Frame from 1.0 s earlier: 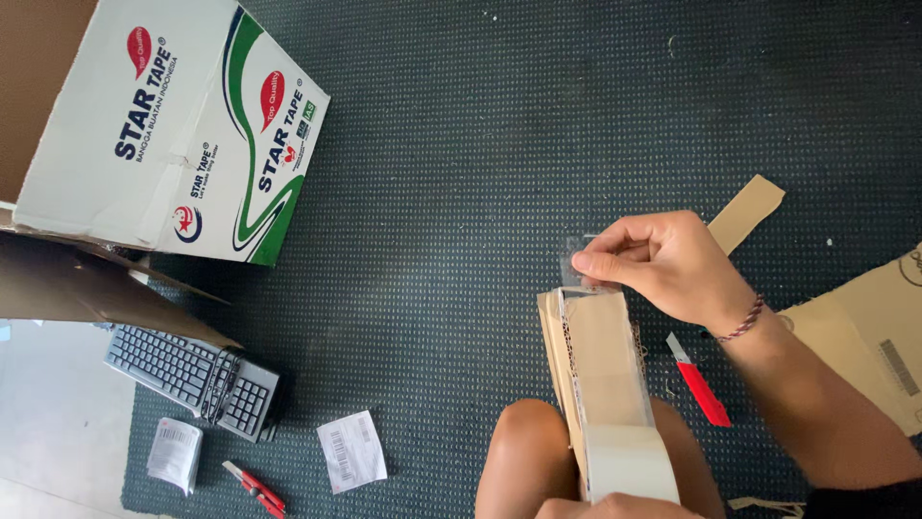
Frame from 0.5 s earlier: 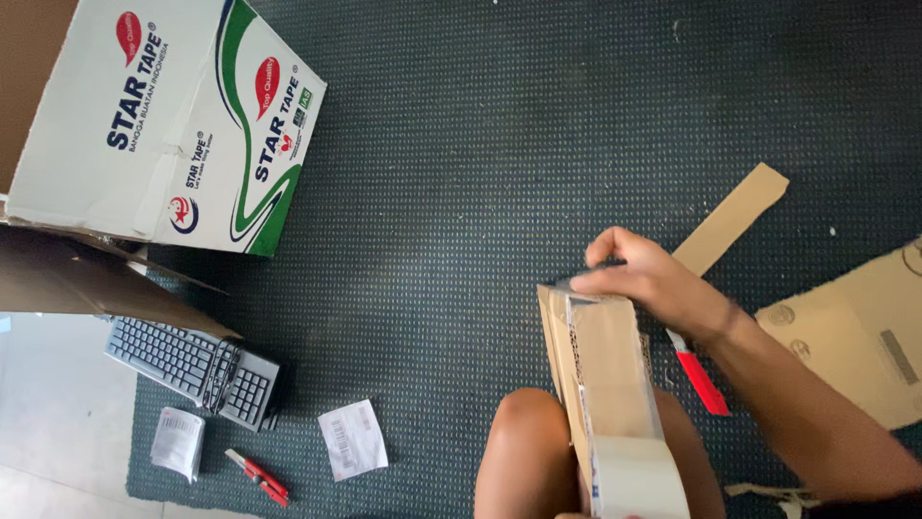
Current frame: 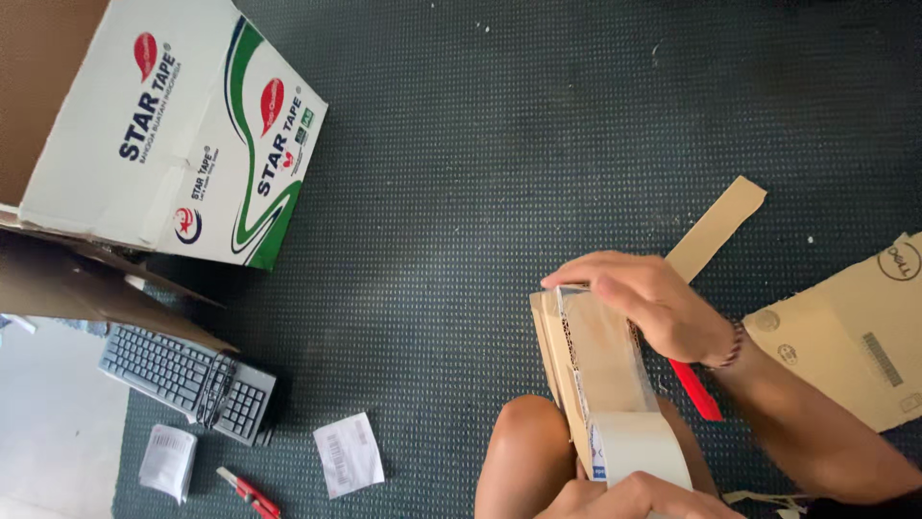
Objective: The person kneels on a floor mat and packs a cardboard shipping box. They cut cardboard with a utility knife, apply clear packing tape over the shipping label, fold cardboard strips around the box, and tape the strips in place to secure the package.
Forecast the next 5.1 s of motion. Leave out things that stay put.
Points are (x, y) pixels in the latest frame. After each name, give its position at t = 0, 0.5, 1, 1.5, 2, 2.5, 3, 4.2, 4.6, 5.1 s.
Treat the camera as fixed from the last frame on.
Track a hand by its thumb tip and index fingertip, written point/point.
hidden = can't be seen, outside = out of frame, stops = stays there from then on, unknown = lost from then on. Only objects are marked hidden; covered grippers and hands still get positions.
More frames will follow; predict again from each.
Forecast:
brown cardboard package: (594, 366) (585, 368) (598, 345) (608, 359) (609, 366) (592, 373) (594, 349) (594, 349) (597, 378) (604, 444)
roll of clear packing tape: (637, 451) (631, 474) (630, 450) (659, 503) outside outside (606, 455) (617, 439) (617, 460) (605, 466)
left hand: (725, 494)/(684, 464) outside/(612, 472) (584, 308)/(589, 259) (577, 286)/(561, 250) (572, 286)/(538, 249) (559, 292)/(518, 253) (559, 291)/(550, 208) (623, 473)/(614, 410) (615, 457)/(615, 420) (598, 406)/(630, 420)
right hand: (607, 286)/(568, 288) (711, 395)/(701, 390) (622, 482)/(615, 435) outside/(641, 455) outside/(604, 483) outside/(571, 476) (609, 463)/(582, 452) (617, 420)/(633, 398) (599, 424)/(600, 388) (659, 407)/(635, 379)

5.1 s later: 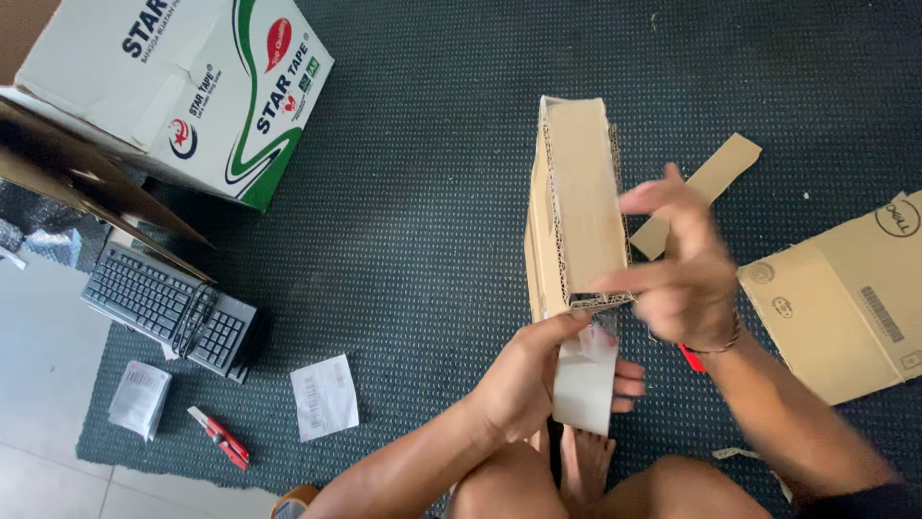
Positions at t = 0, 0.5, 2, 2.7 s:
brown cardboard package: (578, 206) (578, 206) (578, 206) (564, 159)
roll of clear packing tape: (585, 383) (553, 380) (595, 388) (485, 360)
red utility knife: (691, 356) (665, 331) (670, 325) (660, 351)
left hand: (580, 321)/(613, 339) (532, 313)/(577, 340) (604, 353)/(620, 353) (506, 346)/(504, 338)
right hand: (640, 295)/(618, 273) (656, 339)/(672, 320) (664, 312)/(677, 302) (558, 315)/(584, 248)

